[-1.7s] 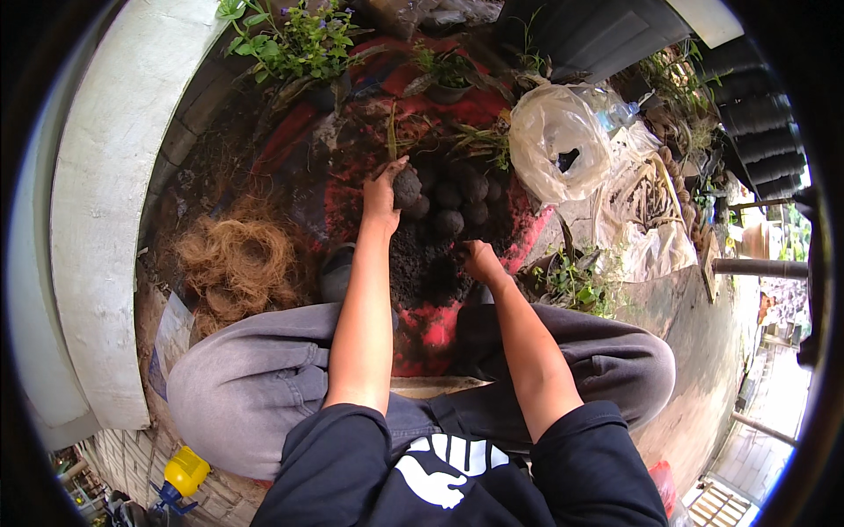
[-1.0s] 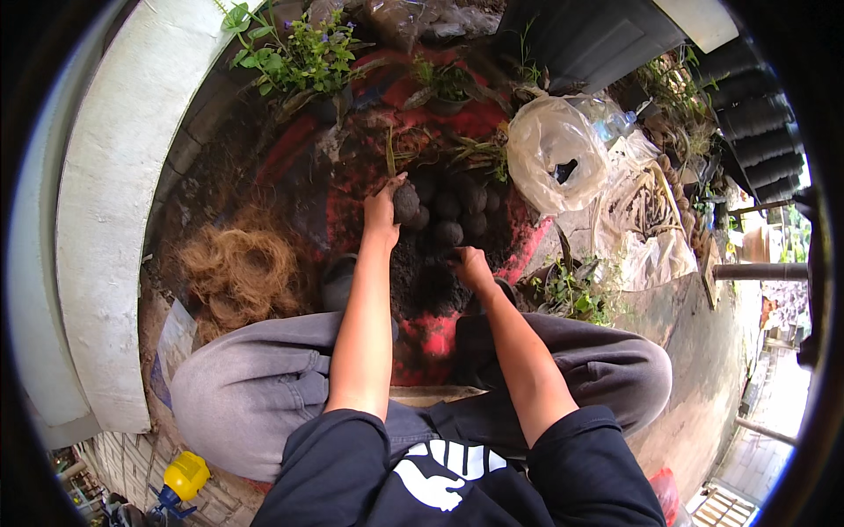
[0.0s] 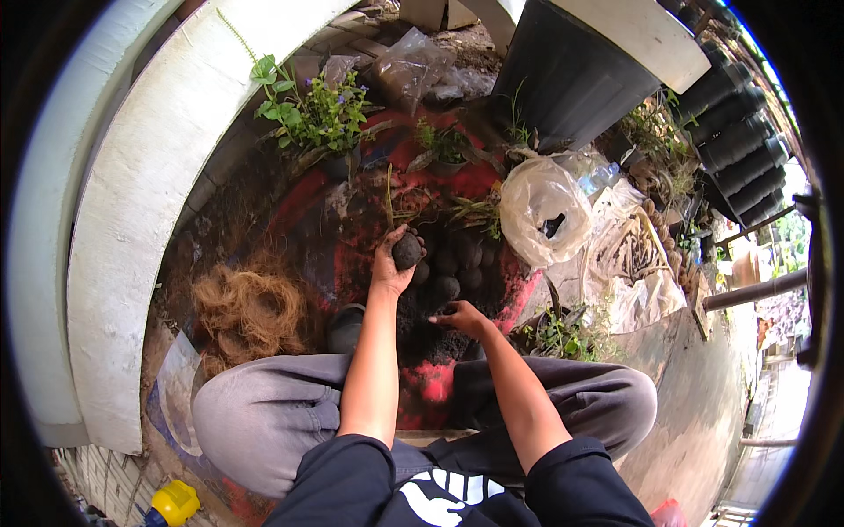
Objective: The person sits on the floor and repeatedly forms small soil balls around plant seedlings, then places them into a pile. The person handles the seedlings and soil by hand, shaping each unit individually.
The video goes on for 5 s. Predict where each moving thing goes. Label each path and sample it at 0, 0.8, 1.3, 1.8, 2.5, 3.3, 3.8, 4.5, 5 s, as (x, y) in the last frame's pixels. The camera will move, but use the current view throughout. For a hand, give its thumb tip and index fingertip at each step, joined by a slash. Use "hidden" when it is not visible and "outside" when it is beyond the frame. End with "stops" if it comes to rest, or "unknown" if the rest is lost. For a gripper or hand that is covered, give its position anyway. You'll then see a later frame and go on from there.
soil ball with long-leaf seedling: (406, 250) (451, 227) (464, 221) (457, 221) (469, 210) (456, 215) (467, 230) (486, 235) (461, 219)
left hand: (393, 228)/(403, 225) (434, 196)/(450, 192) (446, 185)/(469, 175) (436, 183)/(460, 169) (444, 178)/(459, 175) (440, 181)/(451, 176) (439, 193)/(467, 184) (464, 188)/(485, 189) (433, 170)/(466, 167)
right hand: (433, 317)/(437, 315) (499, 196)/(486, 195) (471, 213)/(472, 174) (450, 238)/(459, 171) (476, 219)/(476, 206) (483, 215)/(490, 179) (487, 211)/(472, 192) (500, 197)/(478, 198) (464, 256)/(452, 192)

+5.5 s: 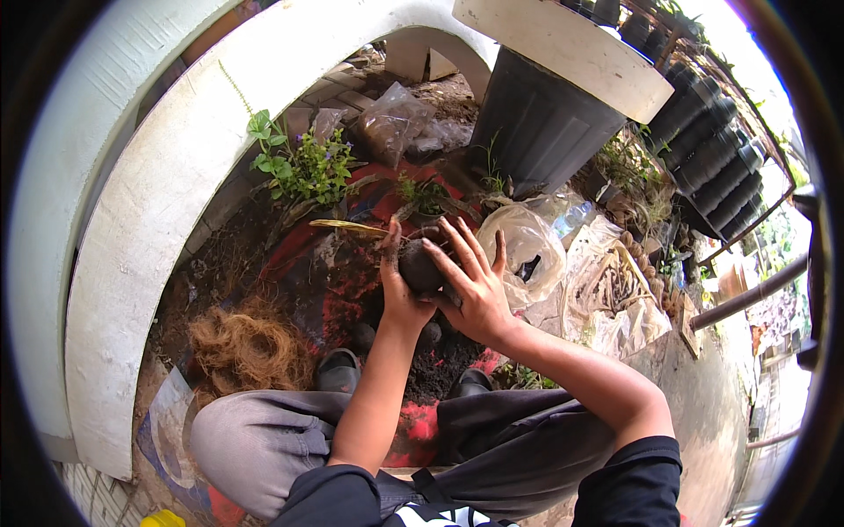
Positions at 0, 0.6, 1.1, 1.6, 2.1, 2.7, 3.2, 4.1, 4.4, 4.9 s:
soil ball with long-leaf seedling: (422, 266) (455, 284) (453, 282) (455, 270) (453, 274) (454, 275) (455, 271) (448, 265) stops
left hand: (377, 226)/(428, 221) (392, 232)/(470, 230) (386, 239)/(453, 228) (393, 242)/(458, 223) (389, 232)/(460, 226) (395, 244)/(453, 229) (390, 233)/(451, 227) (385, 226)/(458, 230) (383, 220)/(453, 215) (395, 230)/(455, 215)
right hand: (433, 296)/(427, 241) (454, 273)/(445, 259) (448, 275)/(437, 256) (475, 231)/(446, 231) (444, 285)/(435, 253) (442, 278)/(432, 253) (438, 284)/(433, 239) (427, 278)/(451, 234) (424, 294)/(428, 247) (451, 244)/(436, 229)

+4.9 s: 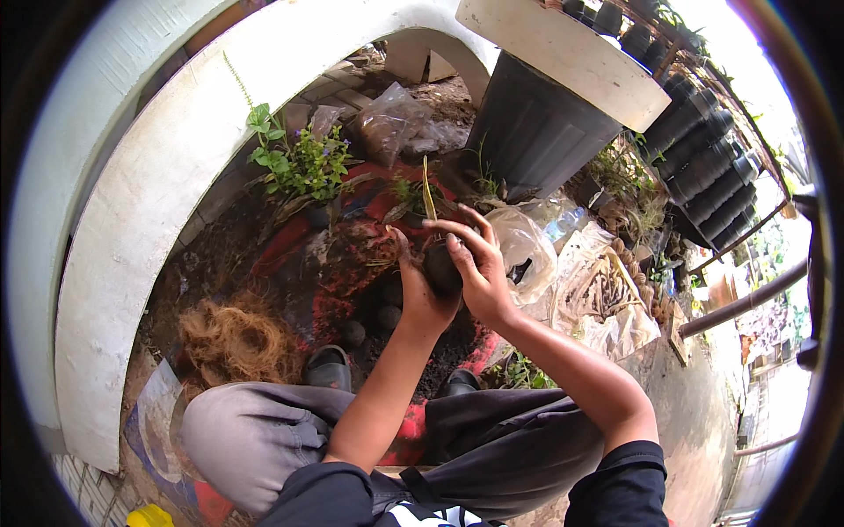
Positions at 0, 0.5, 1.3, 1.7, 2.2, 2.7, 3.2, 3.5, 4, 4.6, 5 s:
soil ball with long-leaf seedling: (443, 266) (451, 270) (448, 269) (444, 281) (486, 250) (429, 279) (441, 269) (439, 276) (422, 236) (413, 262) (416, 262)
left hand: (392, 227)/(451, 214) (387, 227)/(463, 223) (393, 232)/(454, 222) (385, 244)/(448, 239) (448, 260)/(460, 241) (370, 246)/(432, 227) (381, 238)/(437, 220) (371, 239)/(440, 233) (348, 223)/(406, 198) (354, 231)/(418, 214) (368, 219)/(415, 204)
right hand: (447, 242)/(432, 227) (461, 246)/(442, 243) (461, 226)/(436, 233) (433, 282)/(427, 267) (511, 205)/(475, 227) (416, 285)/(405, 257) (442, 241)/(425, 236) (423, 279)/(421, 264) (407, 220)/(411, 202) (400, 263)/(412, 237) (400, 261)/(413, 231)

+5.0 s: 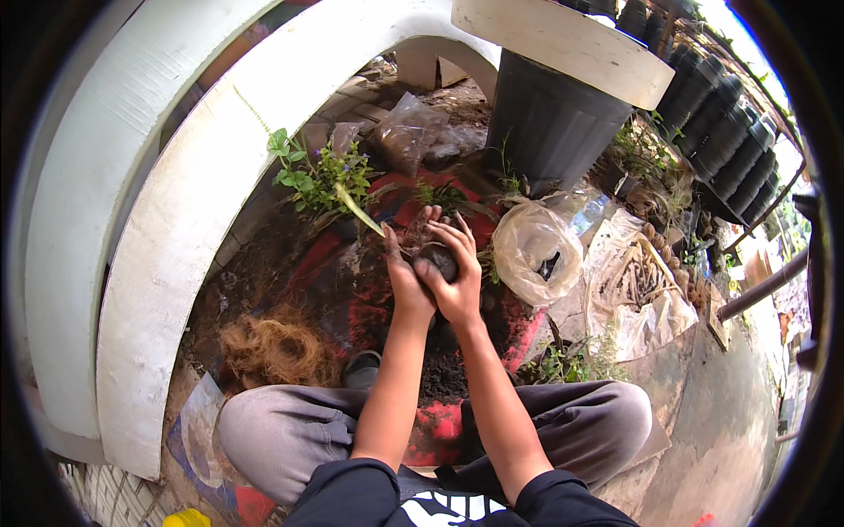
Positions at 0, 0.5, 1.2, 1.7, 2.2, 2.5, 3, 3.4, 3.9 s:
soil ball with long-leaf seedling: (435, 263) (437, 262) (438, 268) (439, 266) (440, 269) (436, 263) (460, 233) (463, 193) (311, 240)
left hand: (387, 227)/(430, 208) (420, 231)/(447, 218) (424, 225)/(453, 227) (421, 228)/(443, 226) (418, 219)/(450, 229) (407, 214)/(441, 216) (448, 173)/(475, 183) (482, 172)/(481, 169) (292, 212)/(305, 211)
right hand: (419, 263)/(428, 234) (421, 267)/(425, 238) (436, 253)/(431, 245) (441, 246)/(447, 221) (464, 231)/(447, 237) (446, 241)/(439, 239) (491, 204)/(484, 172) (524, 171)/(483, 147) (344, 203)/(336, 202)

